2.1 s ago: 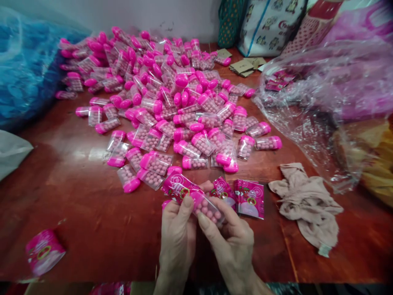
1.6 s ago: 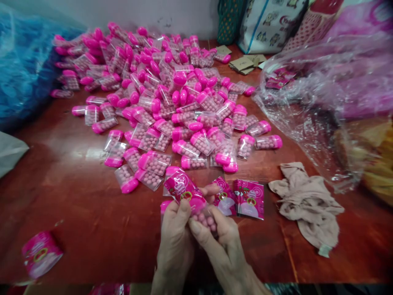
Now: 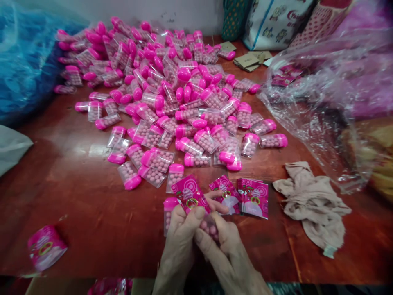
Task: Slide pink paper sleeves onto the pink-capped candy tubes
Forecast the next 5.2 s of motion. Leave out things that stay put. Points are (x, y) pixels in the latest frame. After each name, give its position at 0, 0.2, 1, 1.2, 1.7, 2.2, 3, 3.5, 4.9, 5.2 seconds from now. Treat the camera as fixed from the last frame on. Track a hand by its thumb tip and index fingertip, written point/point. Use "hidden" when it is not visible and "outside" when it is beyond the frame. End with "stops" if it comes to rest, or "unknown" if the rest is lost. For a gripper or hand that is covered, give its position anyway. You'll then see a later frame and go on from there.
pink-capped candy tube: (206, 221) (211, 219) (206, 211) (208, 208) (206, 207) (215, 216) (205, 204) (206, 208) (202, 203) hidden
pink printed sleeve: (189, 193) (197, 194) (211, 187) (218, 184) (218, 186) (232, 197) (218, 186) (212, 189) (204, 207) hidden
left hand: (206, 204)/(215, 207) (212, 211)/(222, 210) (213, 208)/(214, 210) (214, 209)/(217, 213) (211, 210)/(215, 214) (227, 218)/(228, 212) (213, 207)/(206, 193) (212, 212)/(209, 199) (201, 210)/(207, 205) unknown

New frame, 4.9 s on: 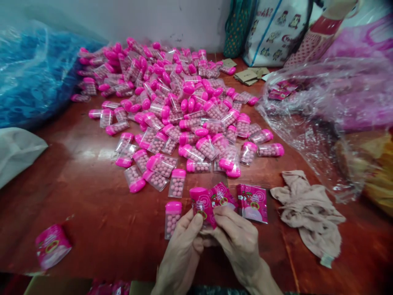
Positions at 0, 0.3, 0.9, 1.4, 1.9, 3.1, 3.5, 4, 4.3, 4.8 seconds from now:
pink printed sleeve: (255, 203) (255, 203) (255, 203) (255, 203) (256, 200) (227, 215) (219, 218) (212, 222) (194, 239) (141, 221)
crumpled beige cloth: (309, 212) (309, 212) (304, 201) (309, 211) stops
right hand: (209, 224)/(204, 228) (263, 230)/(257, 221) (313, 198)/(314, 198) (258, 206)/(263, 212) (271, 206)/(262, 208) (231, 224)/(227, 243) (225, 222)/(224, 233) (225, 219)/(224, 243) (205, 238)/(208, 261) (164, 230)/(181, 202)

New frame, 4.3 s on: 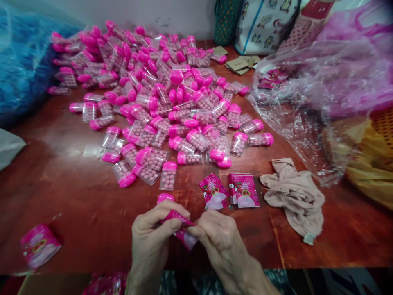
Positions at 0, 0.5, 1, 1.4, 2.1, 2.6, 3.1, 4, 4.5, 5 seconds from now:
pink-capped candy tube: (165, 200) (159, 211) (159, 224) (172, 221) (180, 215) (182, 211) (177, 210) (181, 204) (181, 203) (185, 202)
pink printed sleeve: (182, 228) (131, 215) (140, 212) (154, 208) (164, 197) (166, 193) (160, 195) (168, 191) (171, 186) (180, 183)
left hand: (182, 217)/(183, 221) (121, 208)/(120, 207) (131, 203)/(131, 203) (148, 198)/(155, 197) (172, 206)/(170, 190) (173, 203)/(183, 196) (175, 208)/(187, 204) (184, 204)/(191, 202) (176, 195)/(187, 191) (187, 196)/(198, 190)
right hand: (193, 227)/(198, 247) (156, 222)/(173, 195) (169, 231)/(174, 196) (176, 232)/(175, 204) (180, 225)/(177, 208) (187, 216)/(180, 209) (185, 221)/(179, 205) (185, 218)/(184, 219) (185, 219)/(178, 209) (192, 213)/(185, 210)

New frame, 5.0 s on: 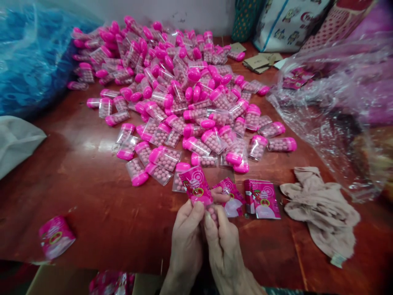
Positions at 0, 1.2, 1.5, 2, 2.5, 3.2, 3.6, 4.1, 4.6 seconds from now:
pink-capped candy tube: (208, 211) (212, 218) (216, 215) (219, 223) (214, 210) (220, 221) (211, 208) (210, 211) (207, 207)
pink printed sleeve: (196, 186) (217, 190) (231, 192) (235, 199) (223, 186) (213, 194) (198, 184) (195, 187) (194, 189)
left hand: (204, 201)/(216, 196) (206, 215)/(206, 212) (217, 210)/(221, 226) (232, 225)/(229, 211) (221, 210)/(223, 221) (215, 204)/(219, 196) (206, 191)/(212, 196) (205, 194)/(212, 189) unknown
right hand: (209, 220)/(201, 216) (217, 210)/(210, 218) (218, 209)/(216, 205) (214, 204)/(217, 219) (227, 197)/(228, 225) (224, 205)/(220, 224) (212, 220)/(205, 210) (211, 225)/(205, 208) (212, 217)/(206, 207)

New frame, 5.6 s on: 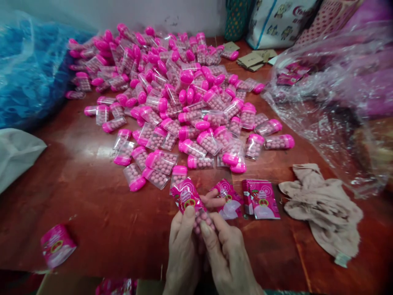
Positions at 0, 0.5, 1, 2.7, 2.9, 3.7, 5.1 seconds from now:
pink-capped candy tube: (200, 218) (196, 216) (192, 212) (195, 211) (190, 208) (199, 208) hidden
pink printed sleeve: (187, 197) (185, 196) (182, 199) (184, 198) (183, 195) (195, 198) hidden
left hand: (195, 204)/(208, 199) (191, 204)/(201, 195) (179, 203)/(200, 198) (185, 196)/(206, 194) (178, 197)/(197, 196) (203, 205)/(218, 210) unknown
right hand: (204, 230)/(195, 222) (204, 223)/(192, 229) (194, 223)/(190, 234) (196, 219)/(191, 228) (191, 222)/(193, 242) (199, 219)/(189, 241) (189, 267)/(188, 258)

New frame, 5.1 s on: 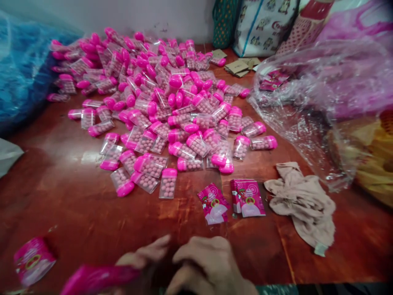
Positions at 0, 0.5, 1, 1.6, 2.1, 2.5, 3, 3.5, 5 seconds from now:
pink printed sleeve: (213, 203) (213, 203) (213, 203) (216, 205) (219, 200) (222, 199) (217, 208) (209, 217) (23, 289)
crumpled beige cloth: (302, 202) (297, 188) (294, 191) (299, 198) stops
right hand: (176, 269)/(176, 261) (294, 201)/(312, 184) (317, 193)/(310, 191) (271, 216)/(272, 211) (230, 204)/(219, 206) (242, 208)/(229, 196) (229, 210)/(220, 214) (216, 218)/(216, 241) (184, 236)/(180, 229)

